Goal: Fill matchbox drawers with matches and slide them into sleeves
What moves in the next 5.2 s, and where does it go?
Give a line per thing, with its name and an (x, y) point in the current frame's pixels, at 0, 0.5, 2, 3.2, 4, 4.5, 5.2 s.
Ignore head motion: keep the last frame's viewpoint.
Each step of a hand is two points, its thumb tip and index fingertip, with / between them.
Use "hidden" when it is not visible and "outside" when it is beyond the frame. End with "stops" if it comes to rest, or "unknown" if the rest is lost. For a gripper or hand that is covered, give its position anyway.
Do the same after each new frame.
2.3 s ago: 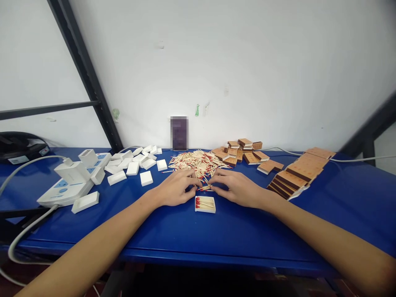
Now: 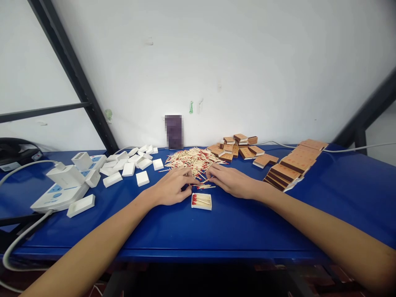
small bunch of red-tipped matches: (204, 186) (204, 186) (202, 186) (202, 186) (201, 185) (202, 188) (201, 200)
left hand: (191, 187)/(202, 186) (190, 187)/(202, 186) (191, 185)/(199, 186) (198, 185)/(199, 187) (199, 186)/(195, 188) (198, 188)/(194, 189) (181, 174)/(179, 179)
right hand: (211, 178)/(210, 181) (211, 176)/(212, 178) (212, 186)/(212, 185) (206, 186)/(206, 189) (206, 186)/(208, 188) (207, 186)/(209, 189) (203, 210)/(201, 200)

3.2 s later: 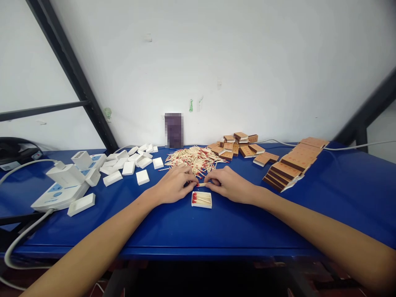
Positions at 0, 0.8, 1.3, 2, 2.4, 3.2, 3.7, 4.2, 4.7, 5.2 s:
white matchbox drawer with matches: (201, 200) (201, 200) (201, 200) (201, 199) (201, 199) (201, 197) (200, 189) (197, 189) (198, 193) (200, 192)
brown matchbox sleeve: (226, 155) (226, 155) (226, 155) (226, 155) (226, 155) (229, 157) (227, 153) (217, 187) (215, 191) (214, 190)
small bunch of red-tipped matches: (202, 184) (201, 184) (202, 186) (201, 199) (201, 197) (201, 196) (200, 188) (197, 188) stops
left hand: (198, 183)/(199, 186) (199, 185)/(195, 186) (198, 186)/(194, 188) (181, 173)/(179, 177) (179, 171)/(178, 176) (199, 204)/(207, 192) (197, 193)/(208, 182) (193, 195)/(200, 189) (196, 197)/(200, 191) (199, 200)/(204, 185)
right hand: (206, 184)/(206, 187) (206, 184)/(208, 187) (207, 185)/(209, 188) (203, 209)/(201, 199) (203, 207)/(199, 201) (231, 161)/(227, 158) (232, 162)/(222, 150) (223, 197)/(205, 183) (220, 200)/(206, 186) (219, 199)/(206, 187)

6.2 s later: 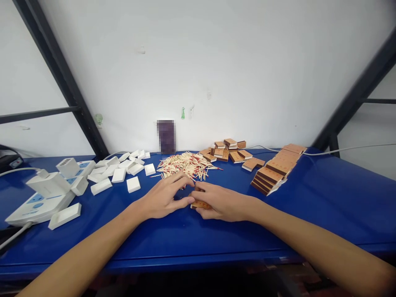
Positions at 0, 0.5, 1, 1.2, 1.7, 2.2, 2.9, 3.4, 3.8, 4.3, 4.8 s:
brown matchbox sleeve: (201, 201) (202, 196) (268, 166) (270, 169) (268, 172) (265, 176) stops
empty white matchbox drawer: (150, 169) (150, 169) (150, 169) (150, 169) (150, 169) (152, 168) (185, 208) (193, 209) stops
brown matchbox sleeve: (209, 157) (209, 157) (209, 157) (209, 157) (209, 157) (209, 157) (213, 155) (211, 206) stops
left hand: (193, 198)/(194, 189) (185, 186)/(185, 187) (173, 174)/(173, 177) (165, 168)/(164, 171) (148, 170)/(151, 165) (157, 173)/(159, 163) (179, 189)/(183, 190) (186, 214)/(195, 206) (185, 211)/(190, 207) (178, 185)/(177, 190) (180, 182)/(179, 187)
right hand: (199, 212)/(195, 208) (198, 204)/(196, 205) (259, 168)/(259, 164) (264, 170)/(266, 168) (221, 172)/(219, 167) (207, 155)/(210, 155) (215, 156)/(211, 157) (213, 199)/(212, 200) (202, 184)/(208, 187) (203, 194)/(199, 197) (200, 198)/(204, 199)

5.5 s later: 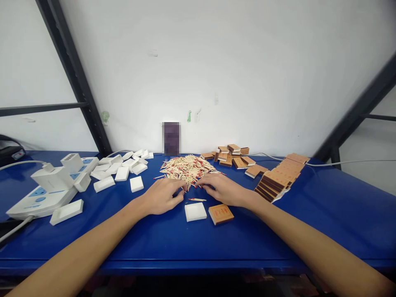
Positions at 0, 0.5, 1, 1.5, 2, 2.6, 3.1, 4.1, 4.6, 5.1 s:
left hand: (182, 192)/(186, 193) (187, 200)/(189, 202) (192, 219)/(192, 206) (188, 192)/(193, 187) (188, 192)/(195, 185) (191, 200)/(192, 199) (186, 195)/(190, 198) (170, 208)/(191, 203) unknown
right hand: (205, 186)/(194, 187) (201, 185)/(192, 190) (198, 190)/(192, 194) (201, 189)/(193, 192) (207, 190)/(199, 194) (203, 190)/(201, 192) (200, 193)/(203, 194) (201, 189)/(204, 194) (205, 188)/(207, 194) (209, 193)/(210, 195)

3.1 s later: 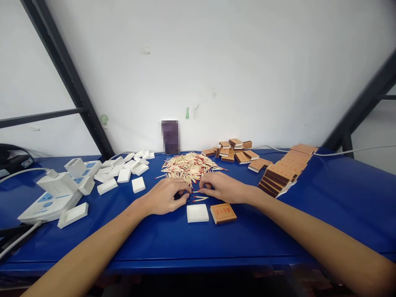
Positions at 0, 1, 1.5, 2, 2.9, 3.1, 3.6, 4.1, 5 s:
left hand: (188, 194)/(191, 196) (172, 207)/(192, 201) unknown
right hand: (202, 190)/(205, 192) (203, 186)/(206, 191) (206, 186)/(209, 191) (211, 190)/(212, 192) (199, 198)/(204, 195) (200, 199)/(204, 197) (199, 189)/(200, 194) (204, 192)/(204, 196) (209, 183)/(203, 184)

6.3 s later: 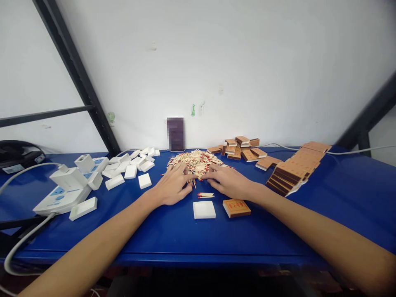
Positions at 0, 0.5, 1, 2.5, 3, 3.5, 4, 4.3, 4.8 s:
left hand: (192, 184)/(198, 179) (192, 185)/(200, 182) (192, 187)/(201, 184) (193, 186)/(201, 184) (195, 190)/(199, 190) (196, 190)/(199, 191) (198, 190)/(199, 191) (198, 191)/(199, 192) (202, 194)/(199, 193)
right hand: (209, 181)/(201, 180) (208, 182)/(200, 184) (208, 183)/(201, 186) (206, 186)/(206, 187) (205, 196)/(208, 194) (214, 192)/(210, 192) (207, 193)/(208, 193) (205, 199)/(207, 194) (205, 192)/(207, 192)

